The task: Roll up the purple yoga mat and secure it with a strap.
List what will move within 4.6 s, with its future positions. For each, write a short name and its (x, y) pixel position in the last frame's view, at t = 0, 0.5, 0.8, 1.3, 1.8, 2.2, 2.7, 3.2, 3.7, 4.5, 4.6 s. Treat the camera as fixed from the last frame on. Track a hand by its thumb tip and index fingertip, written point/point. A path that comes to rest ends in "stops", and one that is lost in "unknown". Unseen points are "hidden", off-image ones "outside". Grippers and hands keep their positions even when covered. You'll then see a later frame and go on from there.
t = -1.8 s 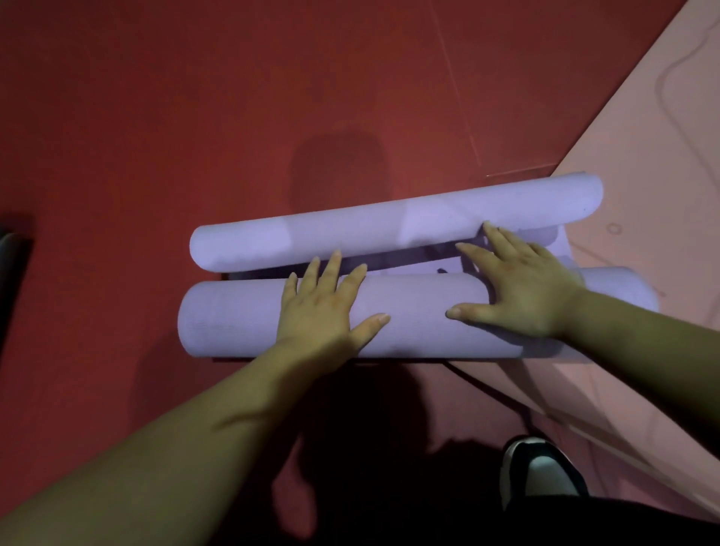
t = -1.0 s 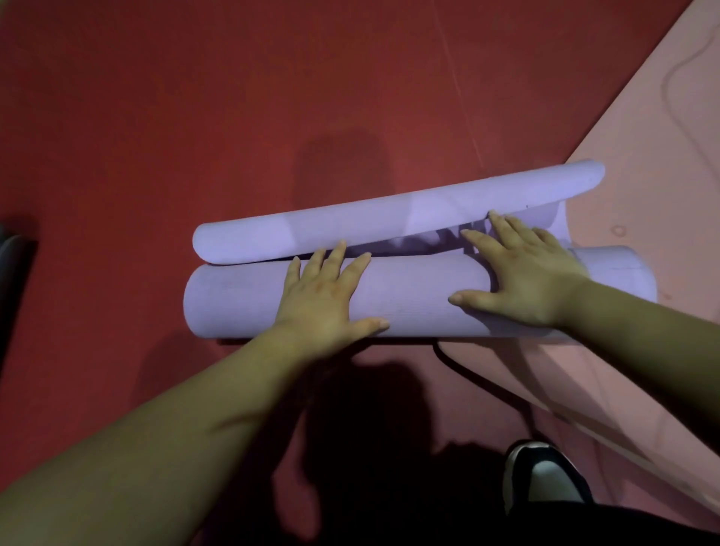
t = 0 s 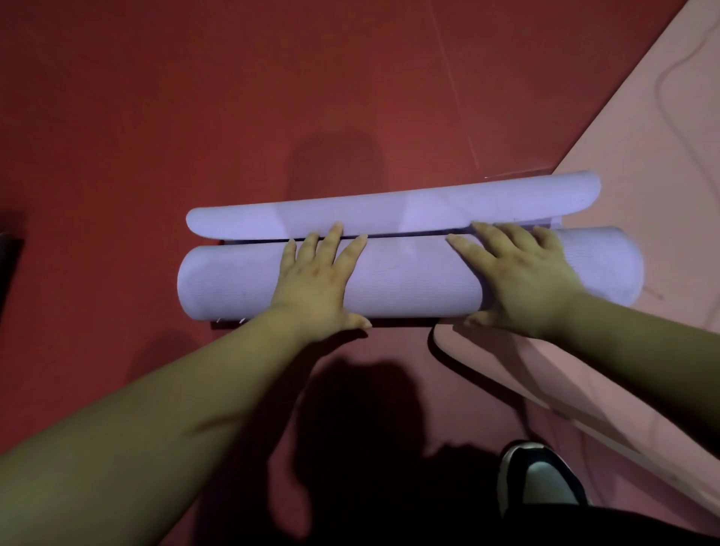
purple yoga mat: (409, 270) (411, 325) (409, 340) (408, 326) (407, 313) (408, 295) (406, 282) (409, 354) (409, 337) (414, 366) (411, 367)
left hand: (373, 322)/(357, 231) (365, 372)/(358, 281) (367, 389)/(357, 293) (368, 357)/(349, 277) (372, 355)/(348, 277) (370, 318)/(352, 246) (372, 320)/(354, 242) (368, 386)/(357, 299) (376, 338)/(360, 273) (431, 409)/(419, 306) (423, 410)/(404, 307)
right hand: (468, 330)/(459, 239) (476, 379)/(456, 283) (465, 393)/(455, 297) (462, 357)/(457, 273) (457, 347)/(452, 256) (466, 353)/(460, 262) (460, 332)/(453, 248) (469, 406)/(445, 309) (458, 366)/(441, 263) (501, 422)/(467, 298) (491, 424)/(455, 299)

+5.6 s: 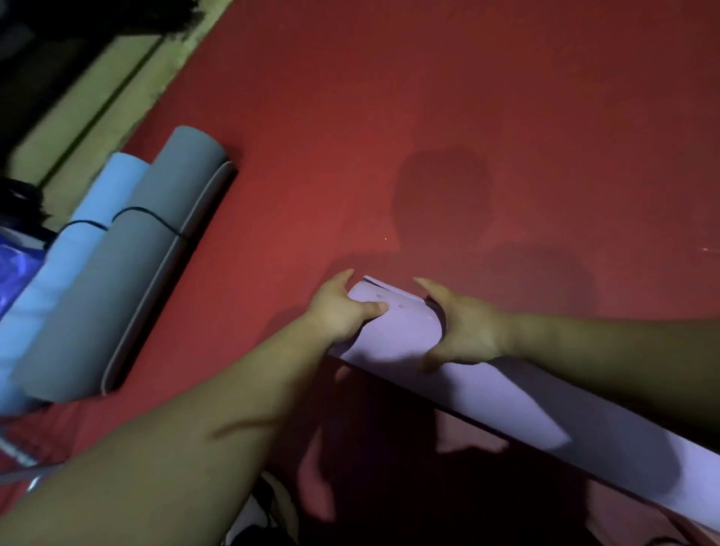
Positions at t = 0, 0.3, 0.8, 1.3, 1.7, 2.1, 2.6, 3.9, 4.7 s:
purple yoga mat: (518, 403) (520, 359) hidden hidden hidden hidden hidden outside outside
black elastic strap: hidden hidden hidden hidden hidden hidden hidden (80, 517) outside
left hand: (384, 306)/(349, 270) (349, 224)/(314, 160) unknown
right hand: (420, 370)/(420, 275) (405, 247)/(395, 165) unknown

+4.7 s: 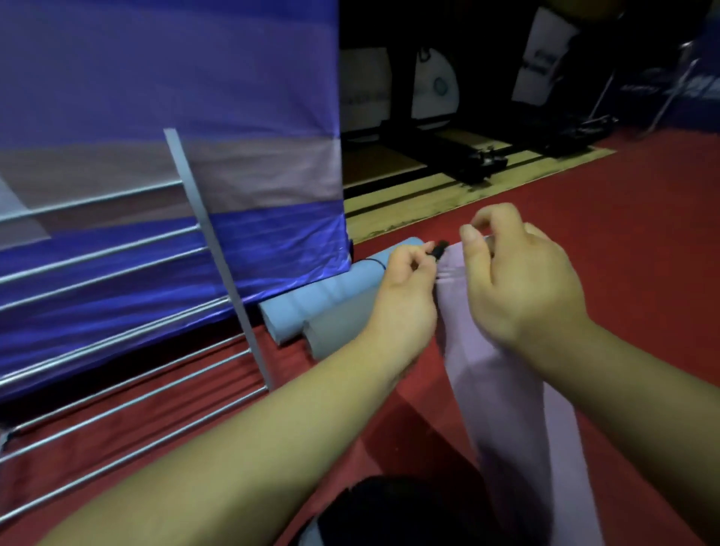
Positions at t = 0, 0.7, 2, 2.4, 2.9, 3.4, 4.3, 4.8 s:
purple yoga mat: (512, 405) outside (679, 449) (679, 447) (671, 438) (650, 425) (639, 404) (637, 405)
black elastic strap: (438, 250) (615, 253) (622, 280) (624, 283) (627, 269) (614, 263) (599, 248) (604, 274)
left hand: (432, 262)/(437, 276) outside/(691, 295) outside outside outside/(713, 272) (664, 217)/(645, 253) (650, 305)/(642, 228) (632, 312)/(602, 282)
right hand: (467, 230)/(472, 229) outside outside outside outside outside (689, 288)/outside (711, 289)/outside

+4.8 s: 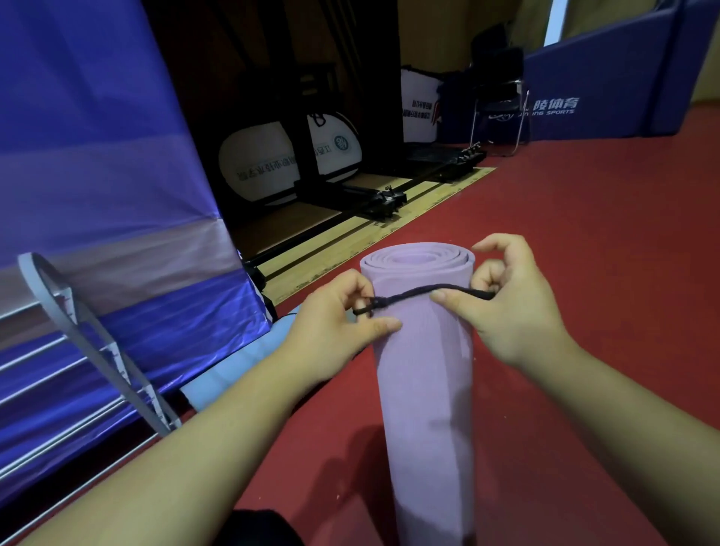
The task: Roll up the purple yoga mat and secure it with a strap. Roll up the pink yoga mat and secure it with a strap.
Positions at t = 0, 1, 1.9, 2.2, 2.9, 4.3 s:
purple yoga mat: (426, 394) (433, 408) (403, 378) stops
black elastic strap: (425, 289) (432, 417) (417, 351) (417, 351) hidden hidden
left hand: (398, 324)/(369, 307) (396, 455)/(389, 393) (473, 422)/(471, 358) outside/(661, 490) outside outside
right hand: (435, 294)/(473, 254) (450, 458)/(466, 353) (529, 440)/(521, 382) outside outside outside

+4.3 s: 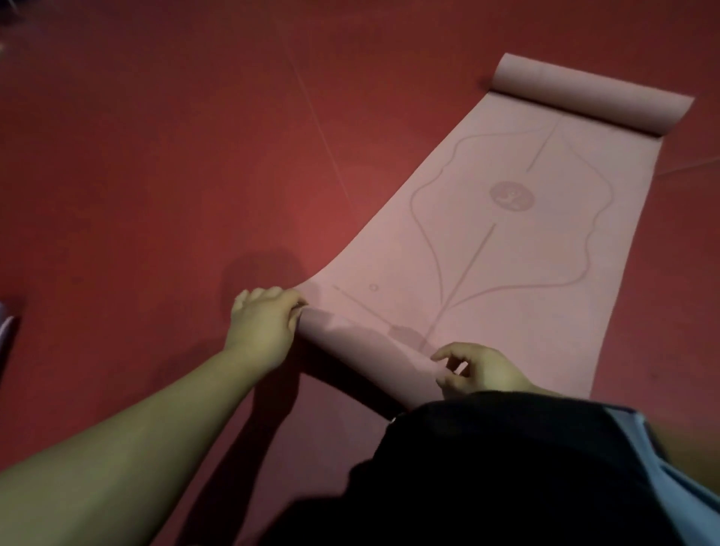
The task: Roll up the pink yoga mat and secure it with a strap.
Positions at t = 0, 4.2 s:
pink yoga mat: (501, 225) (492, 265)
left hand: (293, 313)/(300, 306) (378, 394)/(381, 379)
right hand: (440, 382)/(433, 364) (439, 435)/(430, 421)

